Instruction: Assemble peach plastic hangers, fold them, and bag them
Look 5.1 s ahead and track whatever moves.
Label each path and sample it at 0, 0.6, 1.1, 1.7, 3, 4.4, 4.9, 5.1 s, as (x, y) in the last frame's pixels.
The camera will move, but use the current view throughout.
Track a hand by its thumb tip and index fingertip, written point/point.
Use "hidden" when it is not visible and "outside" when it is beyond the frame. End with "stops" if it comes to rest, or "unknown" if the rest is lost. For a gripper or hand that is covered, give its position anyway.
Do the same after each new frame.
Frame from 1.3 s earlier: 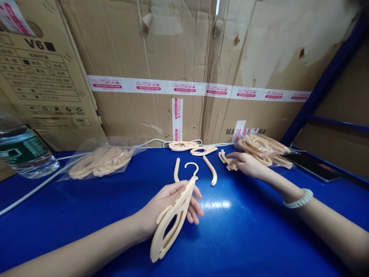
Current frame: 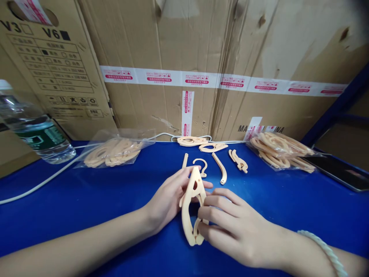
peach folding hanger body: (194, 206) (208, 182) (198, 191) (188, 187) (188, 183) (195, 182) (200, 189) (203, 194)
curved peach hanger arm: hidden hidden (241, 175) (246, 173) (220, 165) stops
peach hanger clip end: hidden hidden hidden hidden hidden (205, 190) (237, 210) (240, 217)
left hand: (196, 171)/(204, 171) (210, 193)/(210, 190) (199, 179)/(201, 188) (193, 171)/(192, 187) (190, 169)/(191, 185) (196, 177)/(205, 178) (199, 192)/(204, 185) (203, 195)/(201, 192)
right hand: (207, 226)/(202, 231) (213, 209)/(207, 209) (226, 192)/(221, 202) (225, 192)/(219, 199) (224, 183)/(221, 182) (221, 190)/(207, 177) (216, 185)/(218, 185) (215, 192)/(212, 190)

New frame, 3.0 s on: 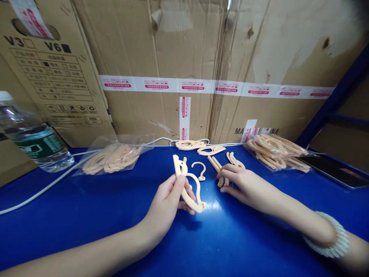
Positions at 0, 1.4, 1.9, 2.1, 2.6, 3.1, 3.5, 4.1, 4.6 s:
peach folding hanger body: (186, 187) (193, 186) (199, 192) (201, 197) (203, 205) (193, 207) (175, 208) (179, 205) (181, 202)
peach hanger clip end: hidden (203, 193) (234, 211) (237, 218) (240, 228) (223, 202) (244, 152) (238, 160) (239, 163)
peach hanger hook: hidden hidden hidden hidden hidden hidden (184, 217) (196, 210) (195, 190)
left hand: (189, 173)/(190, 189) (194, 181)/(203, 181) (198, 195)/(202, 188) (201, 198)/(199, 196) (198, 203)/(194, 210) (196, 199)/(193, 209) (194, 175)/(191, 189) (190, 170)/(188, 180) (181, 171)/(178, 178)
right hand: (223, 185)/(219, 184) (218, 193)/(205, 180) (214, 188)/(216, 188) (213, 194)/(211, 193) (206, 208)/(218, 223) (212, 201)/(224, 219) (240, 148)/(237, 154) (236, 165)/(226, 167) (200, 226)/(189, 213)

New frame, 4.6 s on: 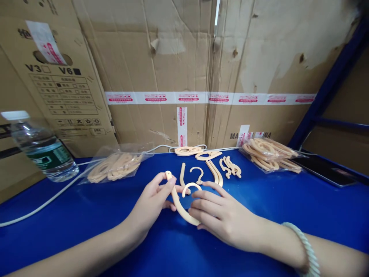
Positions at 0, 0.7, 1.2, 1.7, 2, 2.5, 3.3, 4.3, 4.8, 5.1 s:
peach folding hanger body: (180, 204) (186, 204) (179, 208) (168, 195) (175, 173) (172, 175) stops
peach hanger hook: (192, 192) (206, 192) (208, 199) (206, 200) (203, 195) (203, 173) (196, 171) stops
left hand: (179, 175)/(176, 182) (187, 210)/(194, 200) (197, 219)/(192, 227) (186, 210)/(188, 224) (177, 187)/(182, 191) (183, 204)/(192, 194) (182, 224)/(194, 191) (181, 212)/(187, 183) (182, 213)/(187, 184) (181, 213)/(191, 188)
right hand: (197, 226)/(187, 215) (200, 223)/(202, 217) (197, 232)/(205, 225) (200, 227)/(203, 217) (201, 224)/(200, 212) (203, 191)/(199, 187) (230, 175)/(222, 162) (221, 177)/(216, 170) (201, 210)/(194, 185) (211, 185)/(202, 176)

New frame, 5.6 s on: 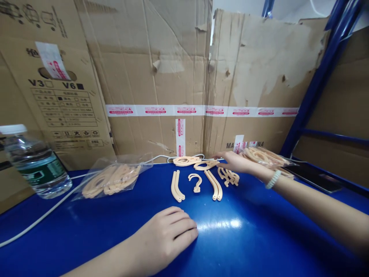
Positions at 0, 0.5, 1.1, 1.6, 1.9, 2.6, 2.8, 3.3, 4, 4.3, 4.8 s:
peach folding hanger body: (206, 165) (205, 165) (208, 161) (211, 194) (208, 211) (194, 201) (193, 211) (191, 226) (187, 250) (187, 256) (188, 259)
peach hanger clip end: hidden hidden hidden hidden hidden (205, 196) (217, 172) (228, 191) (229, 214) (235, 237) (241, 252)
left hand: (192, 234)/(202, 233) (191, 236)/(200, 235) (190, 236)/(201, 235) (194, 222)/(192, 197) (197, 218)/(197, 214) (179, 198)/(178, 208) (181, 200)/(178, 213) (193, 214)/(193, 226) (199, 221)/(191, 244) (199, 224)/(188, 245) (201, 225)/(190, 246)
right hand: (216, 164)/(211, 160) (209, 165)/(207, 162) (211, 156)/(211, 155) (216, 180)/(214, 178) (210, 214)/(210, 209) (215, 191)/(221, 197) (217, 190)/(220, 193) (212, 210)/(216, 211) (214, 218)/(205, 225) (217, 229)/(204, 227) (216, 234)/(206, 230)

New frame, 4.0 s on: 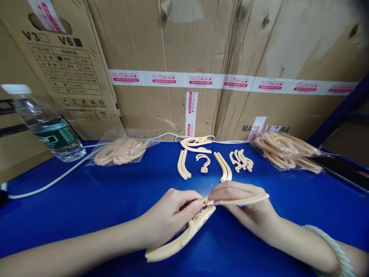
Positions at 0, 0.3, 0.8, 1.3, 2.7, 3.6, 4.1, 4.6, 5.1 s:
peach folding hanger body: (189, 229) (189, 236) (189, 238) (179, 225) (192, 203) (189, 189) stops
peach hanger clip end: (241, 200) (247, 225) (252, 241) (269, 198) (247, 158) (247, 158) hidden hidden hidden
curved peach hanger arm: hidden hidden hidden hidden (201, 192) (249, 168) (232, 163) stops
left hand: (204, 201)/(193, 220) (204, 203)/(191, 221) (206, 205)/(192, 222) (205, 192)/(198, 212) (190, 166)/(200, 176) (195, 177)/(195, 190) (196, 178)/(196, 192) (196, 178)/(195, 191) (202, 187)/(199, 192)
right hand: (222, 200)/(210, 206) (224, 213)/(209, 208) (222, 216)/(211, 210) (238, 187)/(221, 189) (212, 236)/(197, 235) (233, 188)/(224, 198) (237, 171)/(232, 178) (239, 175)/(237, 180) (243, 175)/(236, 183)

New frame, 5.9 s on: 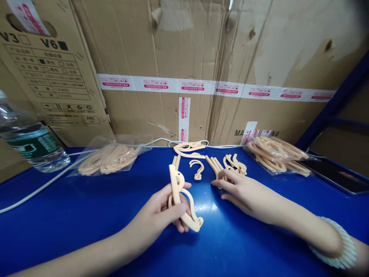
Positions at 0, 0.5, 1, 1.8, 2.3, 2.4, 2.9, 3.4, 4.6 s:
peach folding hanger body: (183, 200) (181, 196) (182, 196) (190, 202) (187, 197) (186, 198) (187, 195) (189, 205) (182, 224)
peach hanger clip end: hidden hidden hidden hidden hidden hidden (220, 205) (227, 223) (220, 213)
left hand: (193, 202)/(192, 187) (188, 196)/(188, 179) (190, 195)/(191, 184) (192, 207)/(199, 189) (188, 196)/(189, 188) (188, 198)/(190, 190) (184, 194)/(187, 190) (183, 205)/(193, 200) (192, 218)/(187, 225)
right hand: (224, 193)/(214, 187) (221, 188)/(212, 183) (222, 183)/(211, 181) (216, 227)/(196, 219) (223, 220)/(200, 212) (222, 223)/(203, 199) (223, 203)/(209, 182) (211, 209)/(213, 220) (219, 219)/(215, 227)

